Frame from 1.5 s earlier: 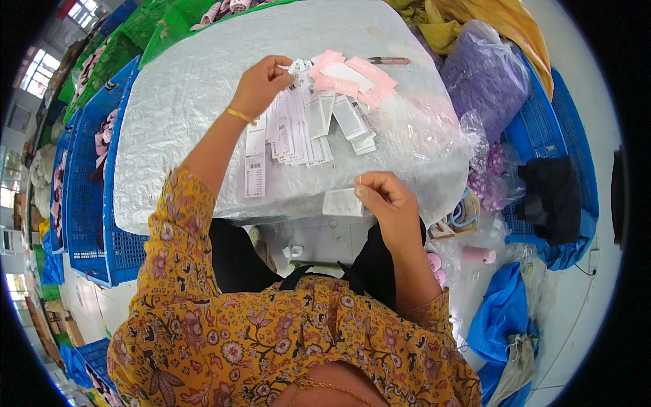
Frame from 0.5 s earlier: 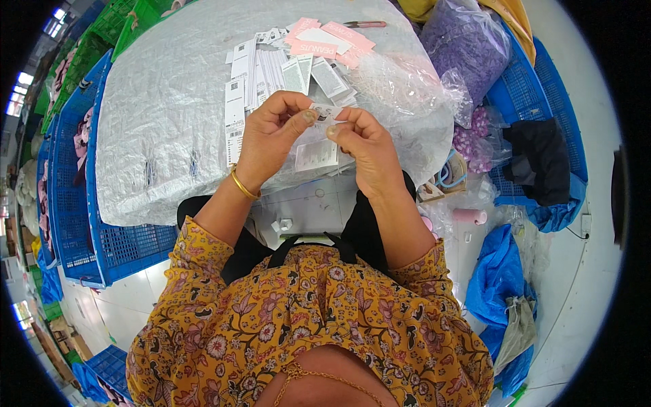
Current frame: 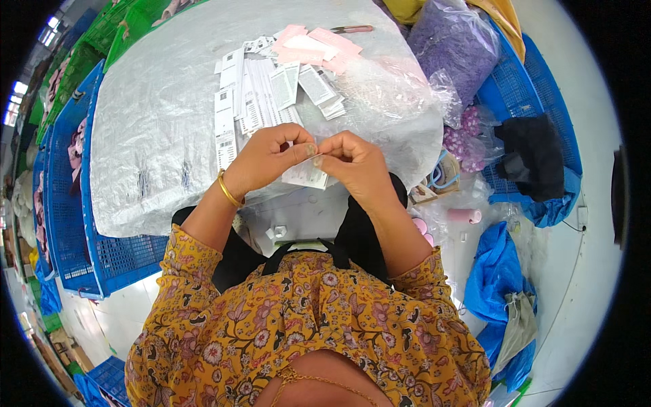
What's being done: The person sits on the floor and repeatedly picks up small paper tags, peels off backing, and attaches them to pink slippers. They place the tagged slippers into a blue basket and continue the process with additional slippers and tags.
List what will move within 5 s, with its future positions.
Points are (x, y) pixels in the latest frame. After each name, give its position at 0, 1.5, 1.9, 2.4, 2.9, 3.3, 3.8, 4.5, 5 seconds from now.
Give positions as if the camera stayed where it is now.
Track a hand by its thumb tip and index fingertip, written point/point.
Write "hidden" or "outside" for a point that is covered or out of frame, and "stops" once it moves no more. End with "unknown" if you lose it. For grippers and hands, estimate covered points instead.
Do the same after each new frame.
bunch of white paper tags: (305, 174) (337, 193) (323, 139) hidden hidden hidden hidden hidden hidden
large blue plastic basket: (83, 193) (83, 193) (83, 193) (83, 193) (83, 193) (83, 193) (83, 193) (83, 193) (82, 208)
left hand: (310, 151)/(308, 152) (355, 167)/(356, 159) (328, 116)/(324, 113) (304, 57)/(315, 47) (186, 154)/(184, 144) (183, 168)/(180, 161) (198, 177)/(193, 163) (110, 247)/(102, 247) (118, 250)/(114, 250)
right hand: (317, 161)/(319, 154) (436, 60)/(436, 52) (429, 22)/(430, 18) (393, 87)/(393, 80) (402, 127)/(407, 103) (209, 58)/(202, 48) (125, 122)/(119, 108) (134, 121)/(131, 109) (144, 116)/(141, 103)

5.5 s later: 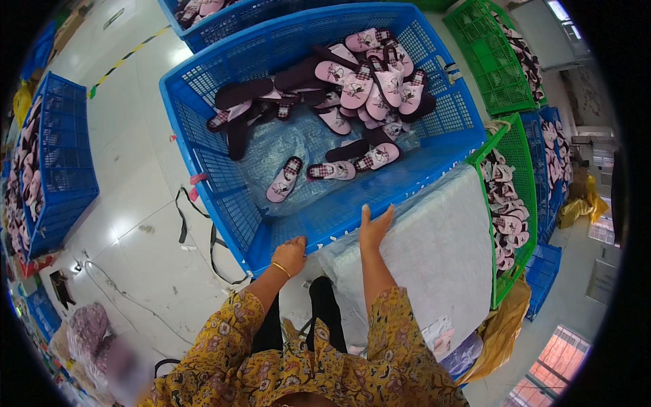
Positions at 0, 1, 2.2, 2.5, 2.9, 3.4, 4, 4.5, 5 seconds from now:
large blue plastic basket: (315, 137) (349, 133) (368, 126) (353, 126) (361, 119) (372, 113) (367, 106) (360, 110) (365, 123)
left hand: (303, 255)/(301, 241) (252, 270)/(252, 253) (365, 114)/(362, 101) (402, 208)/(393, 182) (383, 221)/(381, 204) (362, 227)/(357, 213) (416, 207)/(407, 199) (431, 197)/(418, 196) (458, 161)/(442, 165)
right hand: (367, 205)/(392, 204) (359, 222)/(354, 231) (392, 129)/(394, 121) (430, 108)/(440, 95) (441, 121)/(447, 122) (431, 131)/(438, 129) (434, 124)/(438, 122) (432, 129)/(434, 124) (440, 116)/(440, 119)

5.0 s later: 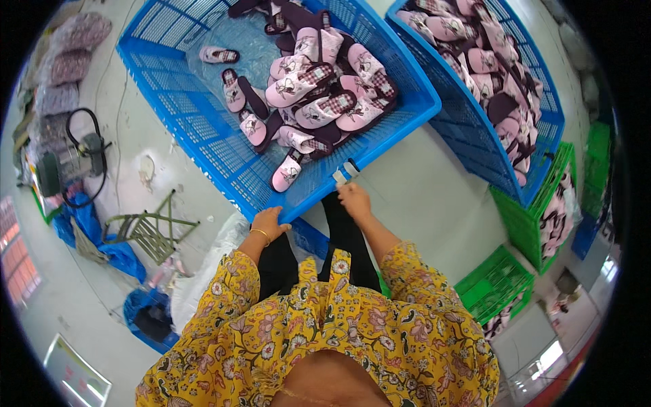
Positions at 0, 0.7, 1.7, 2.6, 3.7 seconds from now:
large blue plastic basket: (275, 92) (288, 106) (306, 114) (307, 112) (305, 108)
pink cartoon slipper: (360, 106) (360, 106) (368, 123) (341, 144) hidden
pink cartoon slipper: (371, 71) (371, 71) (371, 71) (370, 68) (323, 134)
right hand: (336, 185)/(340, 191) (335, 116)/(339, 113) (370, 123)/(370, 118) (374, 103)/(380, 99) (340, 131)/(338, 130)

